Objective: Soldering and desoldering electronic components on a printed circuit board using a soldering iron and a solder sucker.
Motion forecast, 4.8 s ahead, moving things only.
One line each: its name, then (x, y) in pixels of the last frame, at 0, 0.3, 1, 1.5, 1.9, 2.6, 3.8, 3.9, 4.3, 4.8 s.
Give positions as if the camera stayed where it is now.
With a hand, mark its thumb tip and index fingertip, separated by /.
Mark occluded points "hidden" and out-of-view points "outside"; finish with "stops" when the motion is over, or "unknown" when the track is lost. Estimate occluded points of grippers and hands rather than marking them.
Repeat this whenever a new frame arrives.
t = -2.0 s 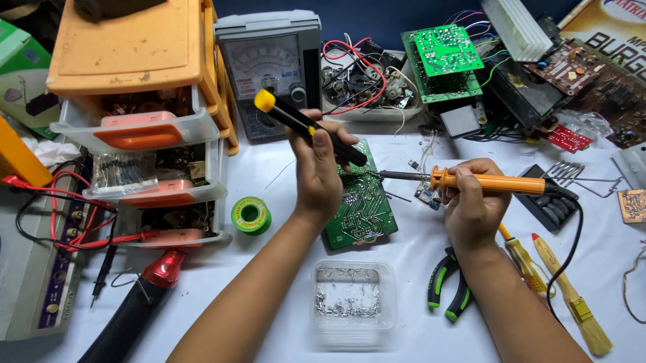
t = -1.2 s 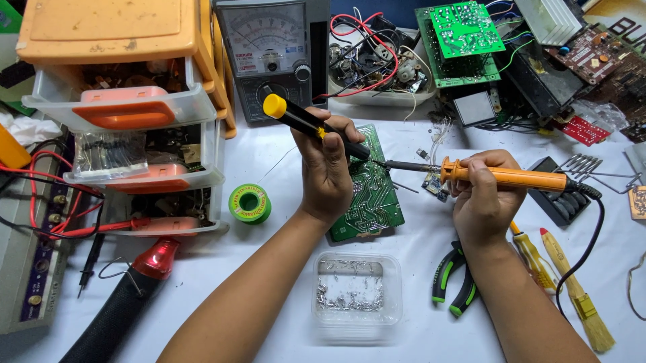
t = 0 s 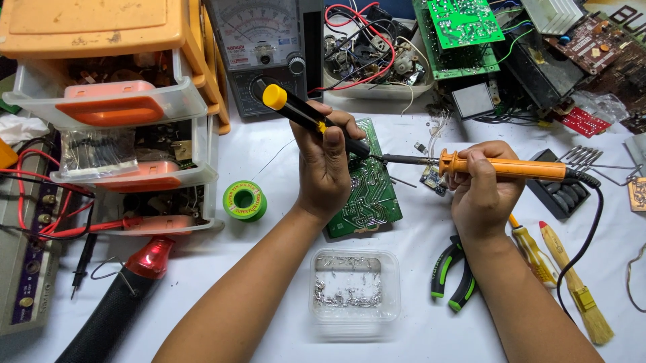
black and yellow solder sucker: (316, 124) (317, 124) (308, 117) (272, 76) (275, 66) (305, 133) (316, 98) (313, 106) (317, 118) (316, 122)
left hand: (328, 131)/(332, 114) (330, 133)/(334, 115) (323, 126)/(323, 105) (124, 55)/(282, 87) (228, 30)/(298, 56) (249, 61)/(312, 138) (311, 87)/(311, 74) (302, 100)/(308, 82) (319, 115)/(321, 99) (319, 119)/(322, 104)

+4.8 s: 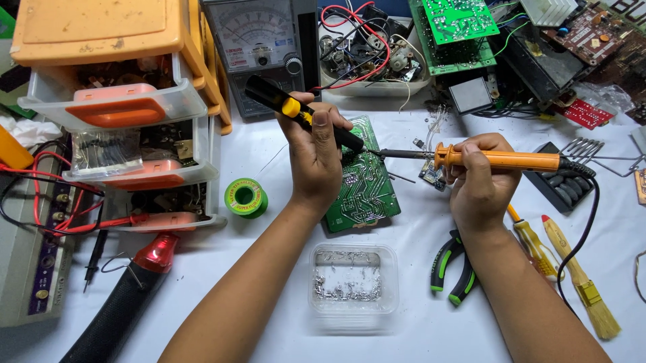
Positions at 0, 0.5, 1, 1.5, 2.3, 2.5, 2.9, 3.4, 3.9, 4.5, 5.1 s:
black and yellow solder sucker: (310, 119) (306, 120) (312, 121) (301, 114) (293, 256) (299, 277) (317, 271) (317, 258) (309, 266) (301, 240) (284, 230)
left hand: (313, 115)/(315, 101) (309, 116)/(309, 104) (323, 121)/(322, 108) (316, 117)/(316, 105) (186, 254)/(295, 275) (260, 270)/(301, 297) (309, 274)/(335, 272) (250, 268)/(325, 270) (309, 254)/(318, 273) (312, 243)/(306, 219) (272, 231)/(296, 219)
right hand: (470, 144)/(457, 151) (470, 145)/(458, 151) (467, 145)/(455, 150) (476, 146)/(468, 151) (481, 145)/(472, 151) (480, 147)/(471, 151) (480, 146)/(471, 153) (479, 147)/(473, 151) (480, 146)/(473, 153) (479, 147)/(472, 153) (482, 144)/(469, 149)

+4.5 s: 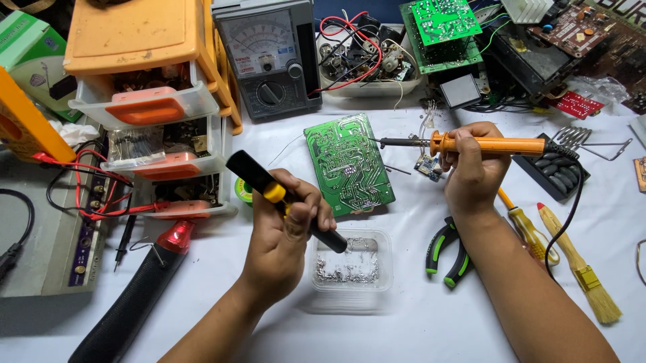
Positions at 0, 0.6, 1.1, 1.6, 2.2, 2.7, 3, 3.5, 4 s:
black and yellow solder sucker: (293, 207) (281, 204) (284, 223) (281, 208) (277, 222) (274, 207) (242, 205) (260, 236) hidden
left hand: (301, 207)/(298, 191) (270, 202)/(292, 196) (268, 213)/(281, 230) (299, 212)/(295, 203) (246, 212)/(274, 228) (260, 202)/(266, 192) (257, 213)/(240, 164) (278, 259)/(261, 224) (293, 174)/(302, 158)

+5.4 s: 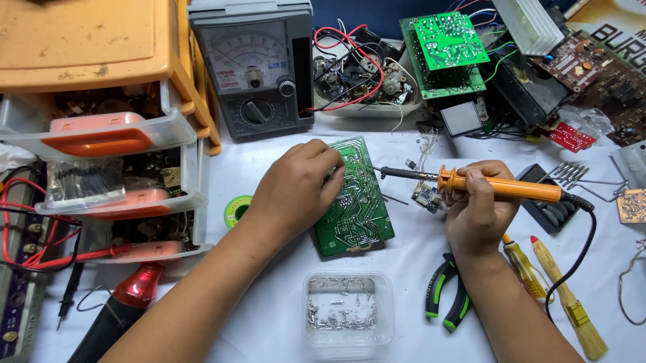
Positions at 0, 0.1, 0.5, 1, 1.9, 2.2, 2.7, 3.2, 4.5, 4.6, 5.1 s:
left hand: (340, 165)/(339, 167) (339, 167)/(338, 168) (336, 173)/(337, 173) (336, 174)/(338, 170) (338, 173)/(340, 170) (339, 174)/(340, 170) (341, 171)/(326, 178) (338, 170)/(327, 170) (337, 175)/(324, 181) stops

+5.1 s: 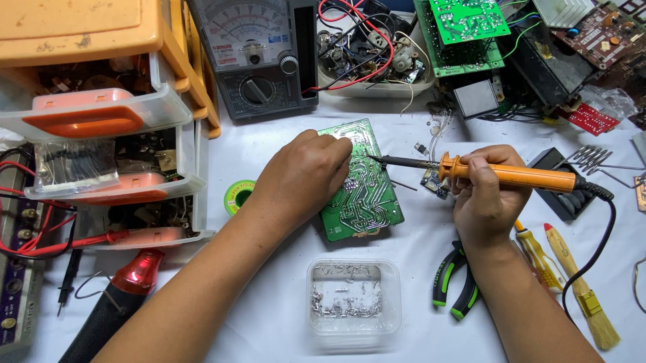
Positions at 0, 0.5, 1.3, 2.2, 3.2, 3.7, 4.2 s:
left hand: (345, 158)/(330, 168) (344, 159)/(330, 164) (346, 153)/(340, 159) (341, 156)/(341, 159) (344, 159)/(331, 163) (343, 159)/(333, 157) (343, 159)/(333, 157)

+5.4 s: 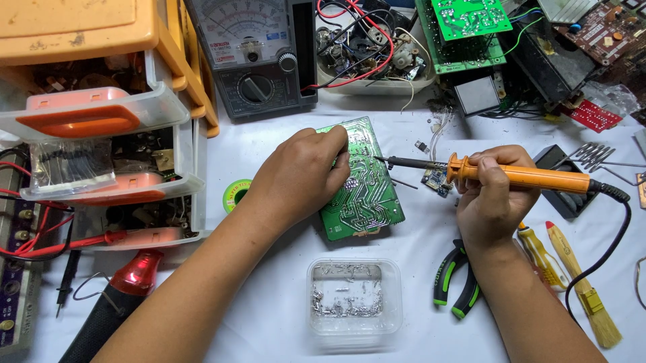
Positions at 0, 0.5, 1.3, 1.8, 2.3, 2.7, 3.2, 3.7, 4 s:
right hand: (486, 162)/(481, 165) (487, 163)/(479, 166) (487, 166)/(480, 169) (486, 166)/(479, 167) (485, 165)/(478, 169) (474, 166)/(465, 167) stops

